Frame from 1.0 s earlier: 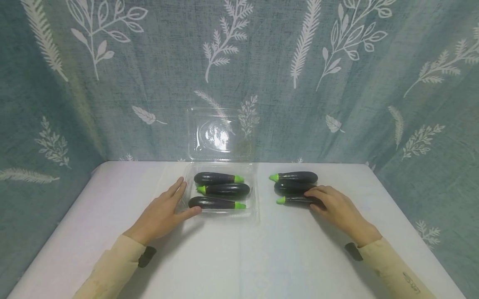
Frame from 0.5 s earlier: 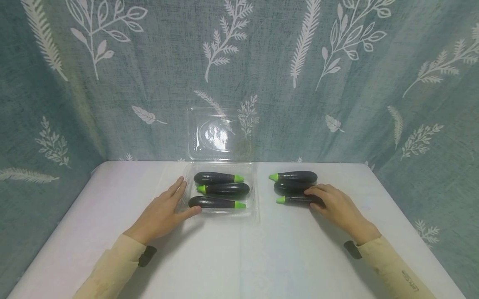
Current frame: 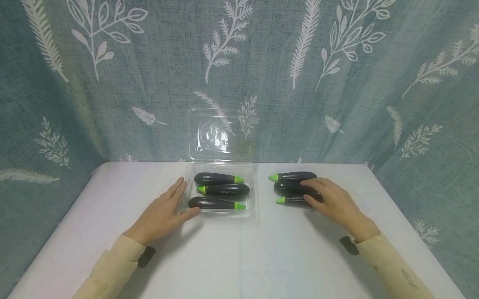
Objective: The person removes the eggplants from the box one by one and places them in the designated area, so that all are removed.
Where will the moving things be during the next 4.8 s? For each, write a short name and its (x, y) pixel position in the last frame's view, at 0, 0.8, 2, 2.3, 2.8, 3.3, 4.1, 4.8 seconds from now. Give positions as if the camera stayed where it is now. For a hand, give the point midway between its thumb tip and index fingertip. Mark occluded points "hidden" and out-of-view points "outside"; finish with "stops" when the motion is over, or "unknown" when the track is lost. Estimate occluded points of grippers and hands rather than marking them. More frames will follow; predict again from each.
dark purple eggplant with green stem: (216, 203) (216, 203) (216, 203) (216, 203) (213, 202) (213, 198) (214, 191) (229, 169)
right hand: (296, 190) (258, 184) (207, 196) (203, 198) (203, 202) unknown

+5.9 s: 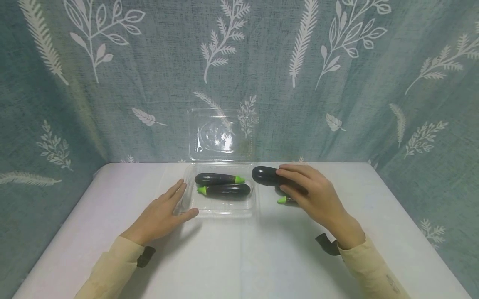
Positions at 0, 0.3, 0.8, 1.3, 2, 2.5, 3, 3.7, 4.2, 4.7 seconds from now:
dark purple eggplant with green stem: (278, 177) (292, 181) (305, 193) (307, 206) (306, 208) (305, 207) (313, 209) stops
right hand: (273, 181) (286, 186) (298, 197) (298, 207) (298, 208) (299, 207) (300, 205) (289, 191) (268, 184) (249, 185)

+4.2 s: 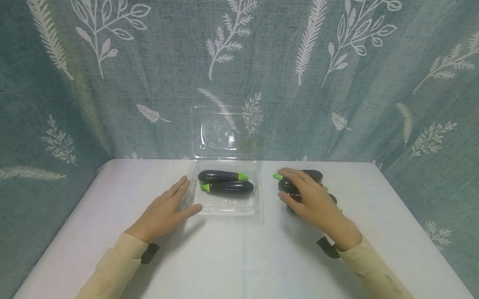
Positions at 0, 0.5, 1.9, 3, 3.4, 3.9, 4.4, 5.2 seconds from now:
dark purple eggplant with green stem: (228, 188) (228, 188) (228, 187) (228, 189) (228, 186) (230, 177) (248, 174) (283, 176)
right hand: (273, 183) (253, 183) (227, 185) (228, 188) (227, 186) (230, 179) (251, 177) (285, 180)

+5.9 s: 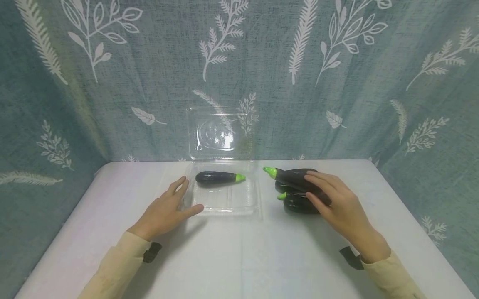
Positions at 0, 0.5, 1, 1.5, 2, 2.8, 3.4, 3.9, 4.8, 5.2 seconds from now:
dark purple eggplant with green stem: (297, 181) (307, 187) (310, 202) (312, 216) (312, 221) (334, 220) stops
right hand: (299, 185) (308, 191) (312, 203) (313, 214) (315, 221) (318, 208) (312, 185) (275, 169) (219, 160) (208, 157)

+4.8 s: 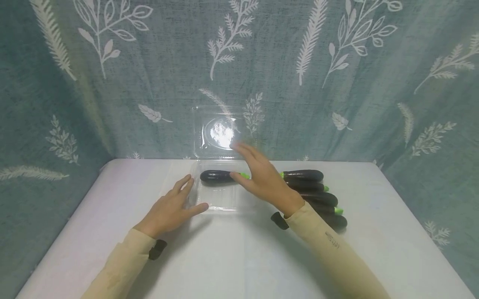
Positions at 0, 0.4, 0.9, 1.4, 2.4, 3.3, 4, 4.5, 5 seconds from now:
dark purple eggplant with green stem: (223, 176) (223, 176) (223, 176) (221, 176) (223, 182) (220, 177) (222, 171) (231, 170) (255, 171)
right hand: (225, 159) (214, 156) (213, 163) (209, 172) (212, 182) (207, 178) (212, 171) (222, 170) (248, 174)

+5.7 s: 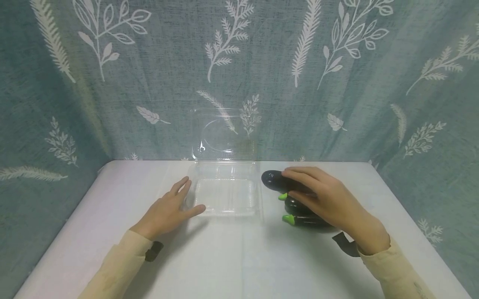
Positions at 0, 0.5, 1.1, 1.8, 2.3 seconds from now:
dark purple eggplant with green stem: (289, 183) (309, 196) (315, 218) (316, 232) (316, 231)
clear plastic clamshell box: (225, 177) (226, 182) (226, 188) (225, 198) (224, 206)
left hand: (190, 192) (189, 198) (188, 204) (186, 215) (184, 222)
right hand: (280, 185) (298, 198) (303, 219) (304, 233) (305, 234)

